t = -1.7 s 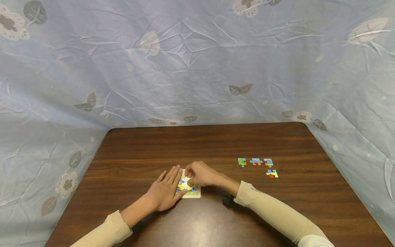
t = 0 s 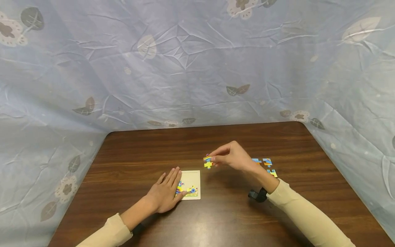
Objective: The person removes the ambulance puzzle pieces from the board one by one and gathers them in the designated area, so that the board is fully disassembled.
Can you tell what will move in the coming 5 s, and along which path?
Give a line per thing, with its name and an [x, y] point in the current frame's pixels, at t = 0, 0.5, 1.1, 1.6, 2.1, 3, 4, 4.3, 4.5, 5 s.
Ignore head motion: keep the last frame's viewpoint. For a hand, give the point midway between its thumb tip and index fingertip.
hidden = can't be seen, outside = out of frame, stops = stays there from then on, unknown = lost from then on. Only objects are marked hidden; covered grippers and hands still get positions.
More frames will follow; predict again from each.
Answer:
yellow and light blue puzzle piece with red tab: [208, 162] [239, 153] [258, 164] [257, 172] stops
right hand: [210, 159] [241, 151] [260, 161] [259, 168] [263, 170] [261, 169] [208, 160] [187, 176] [181, 181] [180, 184]

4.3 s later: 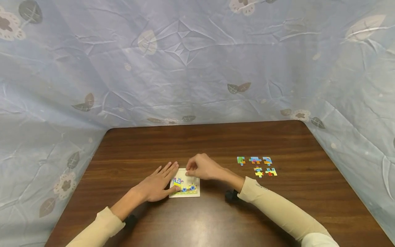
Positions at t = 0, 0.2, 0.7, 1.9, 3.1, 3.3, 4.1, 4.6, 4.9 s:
blue, white and yellow edge puzzle piece: [177, 182] [177, 182] [177, 182] [177, 182] [180, 174] [184, 171] [221, 158] [240, 163] [244, 168]
right hand: [187, 174] [181, 179] [180, 182] [181, 179] [183, 172] [187, 169] [223, 156] [243, 160] [245, 165]

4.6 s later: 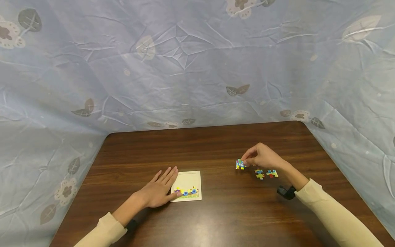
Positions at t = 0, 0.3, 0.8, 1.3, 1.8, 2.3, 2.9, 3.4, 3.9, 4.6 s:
blue, white and yellow edge puzzle piece: [240, 165] [244, 170] [244, 173] stops
right hand: [243, 162] [246, 167] [247, 170] [247, 170] [247, 171] [240, 162] [201, 181] [195, 192] stops

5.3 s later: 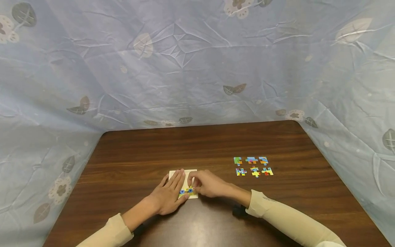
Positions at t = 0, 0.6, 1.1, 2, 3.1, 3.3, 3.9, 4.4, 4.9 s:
yellow corner puzzle piece with blue wheel: [191, 191] [194, 172] [226, 154] [276, 180] [273, 184] stops
right hand: [192, 188] [196, 171] [229, 153] [276, 177] [275, 181] [275, 181] [275, 178] [242, 161] [194, 184]

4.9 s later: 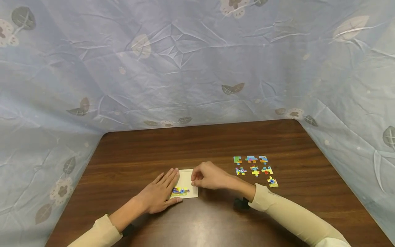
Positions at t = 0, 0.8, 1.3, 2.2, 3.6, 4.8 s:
yellow edge puzzle piece with blue wheel and purple tab: [183, 191] [182, 191] [183, 191] [184, 186] [234, 163] [260, 184]
right hand: [193, 183] [186, 192] [186, 191] [188, 184] [237, 161] [264, 181]

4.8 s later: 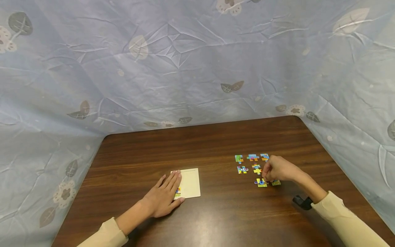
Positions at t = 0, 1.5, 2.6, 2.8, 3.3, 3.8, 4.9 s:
yellow corner puzzle piece with purple stripe: [178, 192] [178, 192] [177, 190] [177, 190] [176, 190] [176, 190] [183, 181]
right hand: [266, 179] [233, 163] [179, 191] [179, 191] [178, 189] [178, 186] [184, 177]

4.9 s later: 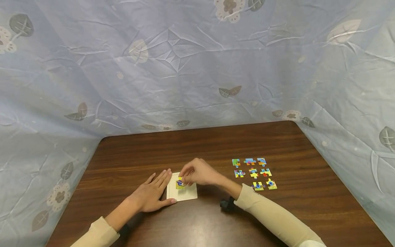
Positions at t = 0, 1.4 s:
yellow corner puzzle piece with purple stripe: [180, 184] [238, 182]
right hand: [181, 180] [239, 177]

